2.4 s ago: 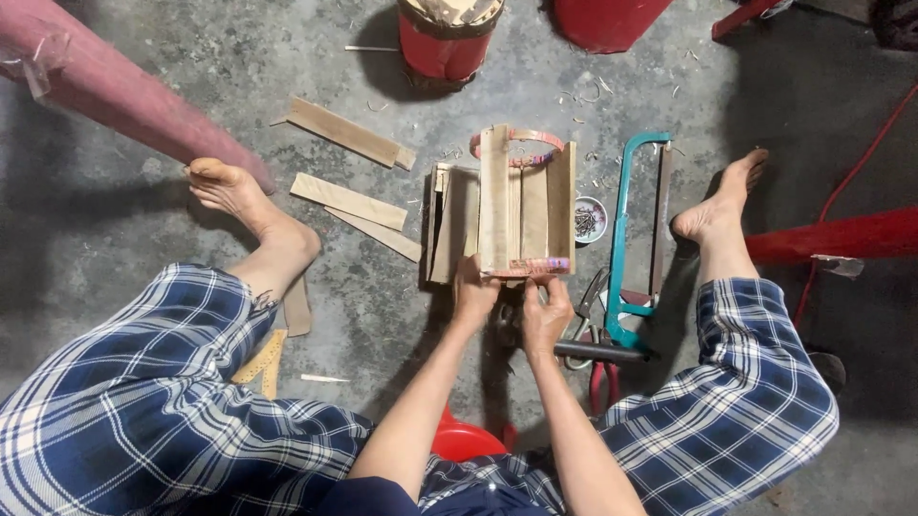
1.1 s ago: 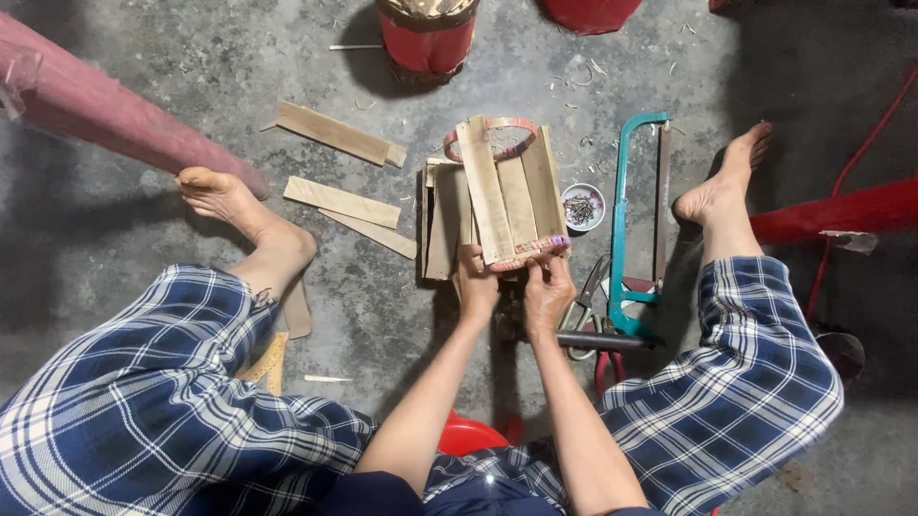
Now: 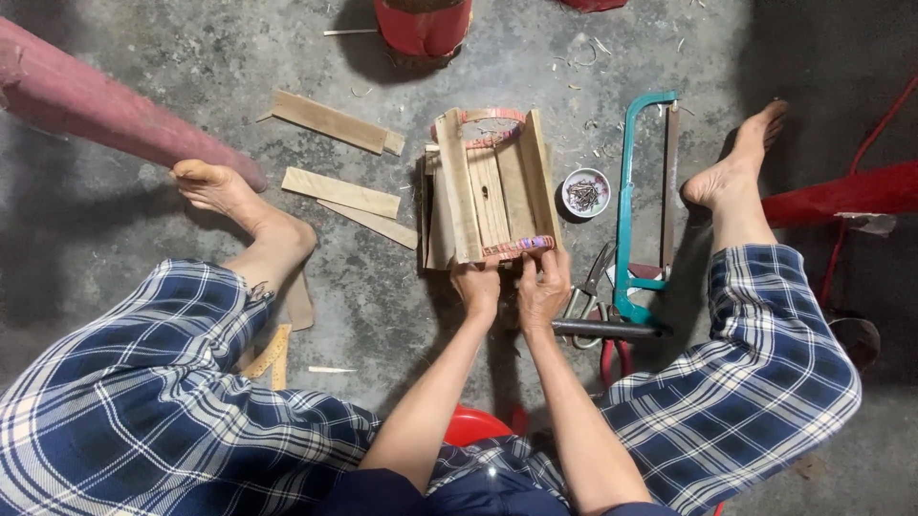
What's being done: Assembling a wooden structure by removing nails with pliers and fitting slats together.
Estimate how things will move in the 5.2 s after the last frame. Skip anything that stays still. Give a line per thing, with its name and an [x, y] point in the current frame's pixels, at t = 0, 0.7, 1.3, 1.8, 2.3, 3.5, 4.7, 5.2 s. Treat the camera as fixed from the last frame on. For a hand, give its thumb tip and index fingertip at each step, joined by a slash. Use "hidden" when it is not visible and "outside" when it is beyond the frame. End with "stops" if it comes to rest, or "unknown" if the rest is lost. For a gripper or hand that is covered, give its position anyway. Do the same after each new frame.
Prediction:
wooden slat frame with two wrapped hoops: [496, 186] [504, 186] [510, 181] [514, 178] [528, 148] [545, 165] [544, 206] [536, 204]
left hand: [498, 254]/[473, 246] [501, 252]/[471, 238] [506, 256]/[487, 249] [504, 252]/[482, 238] [492, 204]/[495, 219] [522, 220]/[515, 207] [497, 187]/[476, 142] [490, 167]/[487, 177]
right hand: [526, 254]/[530, 257] [516, 255]/[519, 258] [518, 252]/[521, 247] [554, 252]/[557, 253] [559, 214]/[561, 212] [587, 198]/[589, 197] [607, 231]/[603, 238] [605, 209]/[599, 218]

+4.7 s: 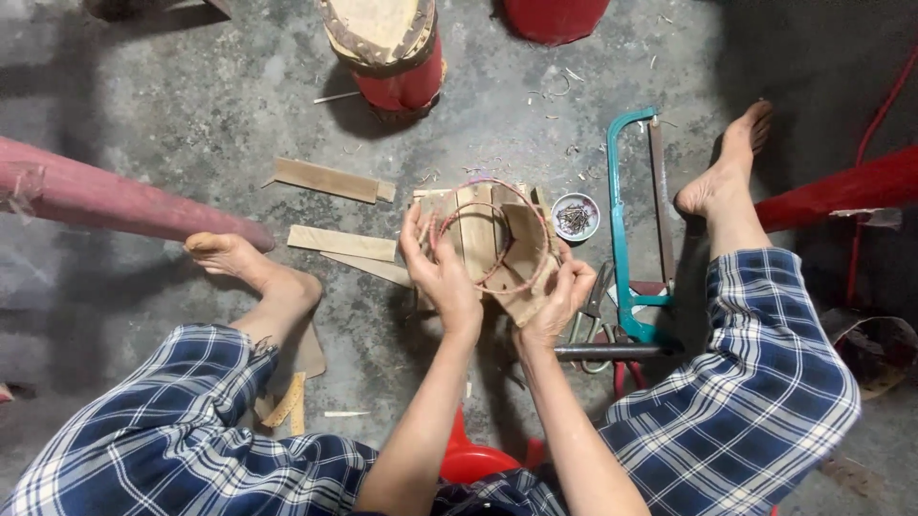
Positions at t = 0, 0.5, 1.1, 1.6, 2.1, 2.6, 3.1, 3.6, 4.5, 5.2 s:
wooden slat frame with two wrapped hoops: [499, 247] [491, 247] [477, 248] [466, 247] [460, 248] [460, 245] [463, 245] [468, 246] [462, 243] [461, 241]
left hand: [445, 238]/[417, 200] [440, 218]/[440, 227] [413, 234]/[434, 248] [387, 228]/[416, 235] [362, 225]/[403, 217] [391, 231]/[409, 222] [394, 234]/[411, 221] [405, 243]/[415, 225] [484, 278]/[498, 263] [485, 282]/[495, 264]
right hand: [572, 261]/[570, 267] [559, 243]/[557, 251] [532, 221]/[534, 230] [546, 228]/[542, 234] [555, 235]/[552, 238] [546, 241]/[543, 244] [551, 241]/[546, 244] [551, 235]/[545, 237] stops

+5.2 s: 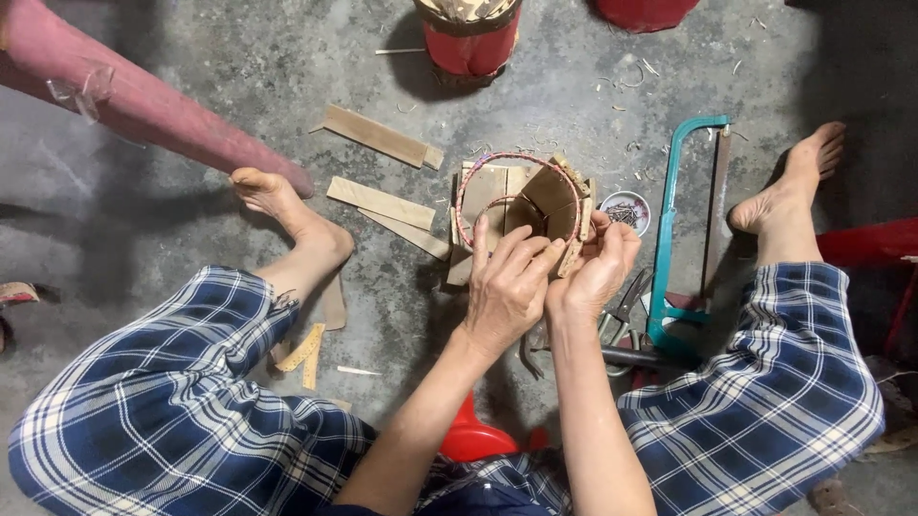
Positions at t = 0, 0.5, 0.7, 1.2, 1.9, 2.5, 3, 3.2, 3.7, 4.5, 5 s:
wooden slat frame with two wrapped hoops: [525, 215] [516, 213] [514, 212] [516, 221] [518, 227] [553, 194] [573, 180] [576, 167] [590, 174] [552, 196] [551, 196]
pale wooden slat: [380, 202] [380, 202] [380, 202] [380, 202] [380, 202] [380, 202] [373, 200] [383, 196] [526, 229] [493, 212] [489, 209]
left hand: [545, 261]/[561, 244] [566, 273]/[552, 238] [565, 274]/[549, 238] [559, 278]/[546, 244] [315, 206]/[314, 197] [410, 211]/[385, 228] [399, 219]/[383, 225] [397, 211]/[391, 213] [515, 249]/[514, 243] [504, 234]/[505, 232] [538, 264]/[512, 226]
right hand: [619, 224]/[615, 226] [609, 222]/[611, 228] [614, 227]/[622, 232] [562, 240]/[573, 278] [568, 248]/[579, 274] [607, 236]/[604, 263] [612, 232]/[606, 257] [603, 228]/[601, 256] [591, 252]/[581, 276] [562, 263]/[555, 280] [560, 264]/[553, 283]

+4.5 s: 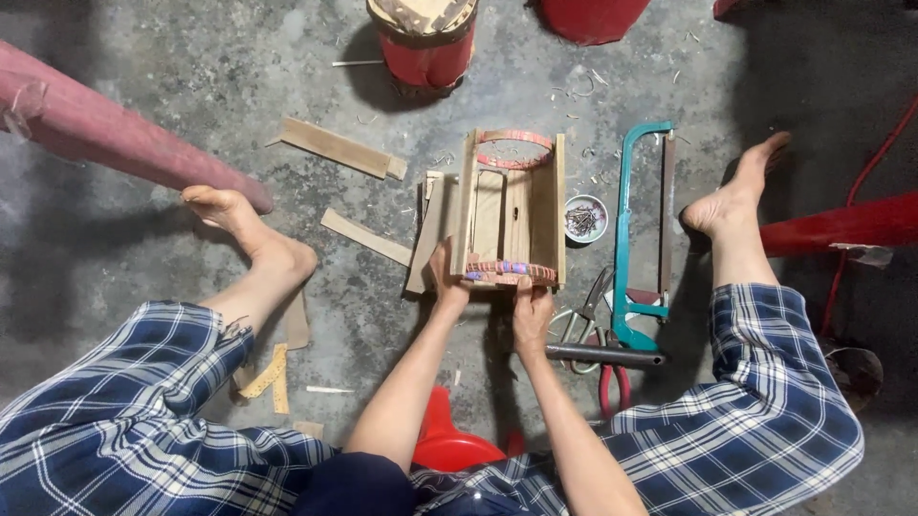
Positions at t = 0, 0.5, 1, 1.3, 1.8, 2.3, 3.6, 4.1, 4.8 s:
wooden slat frame with two wrapped hoops: [512, 209] [511, 209] [498, 210] [494, 210] [494, 212] [482, 220] [478, 220] stops
left hand: [467, 248]/[467, 246] [500, 276]/[474, 240] [493, 281]/[465, 261] [485, 280]/[461, 257] [482, 278]/[471, 264] [473, 286]/[469, 283] [467, 280]/[471, 285] [462, 282]/[469, 284] [463, 287]/[468, 286]
right hand: [525, 275]/[518, 291] [522, 276]/[516, 294] [520, 279]/[519, 287] [517, 279]/[521, 281] [515, 285]/[522, 288] [514, 288]/[520, 293] [537, 298]/[537, 285] [533, 320]/[536, 299] [526, 306]/[529, 308]

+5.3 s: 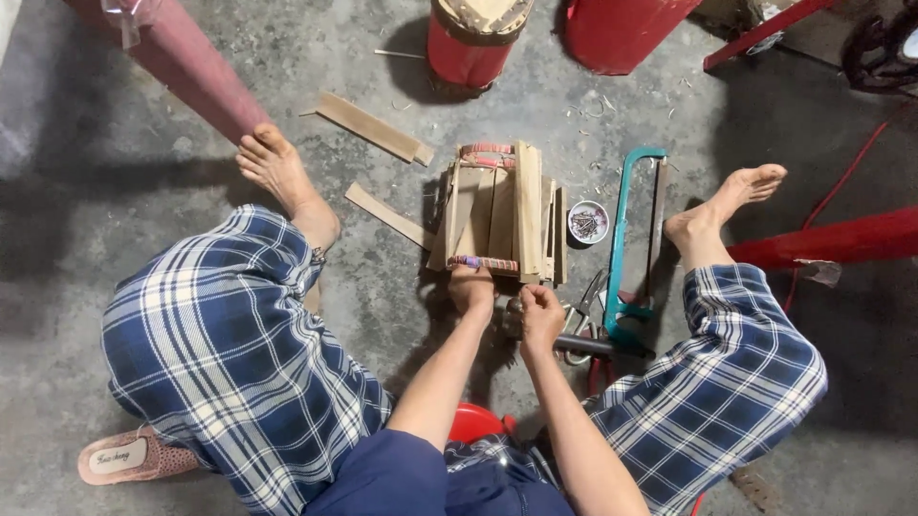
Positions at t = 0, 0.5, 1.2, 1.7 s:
left hand: [477, 268]/[478, 270] [477, 277]/[480, 272] [476, 277]/[477, 279] [473, 285]/[482, 289]
right hand: [522, 292]/[524, 287] [511, 279]/[508, 285] [512, 293]/[513, 302] [506, 296]/[509, 310]

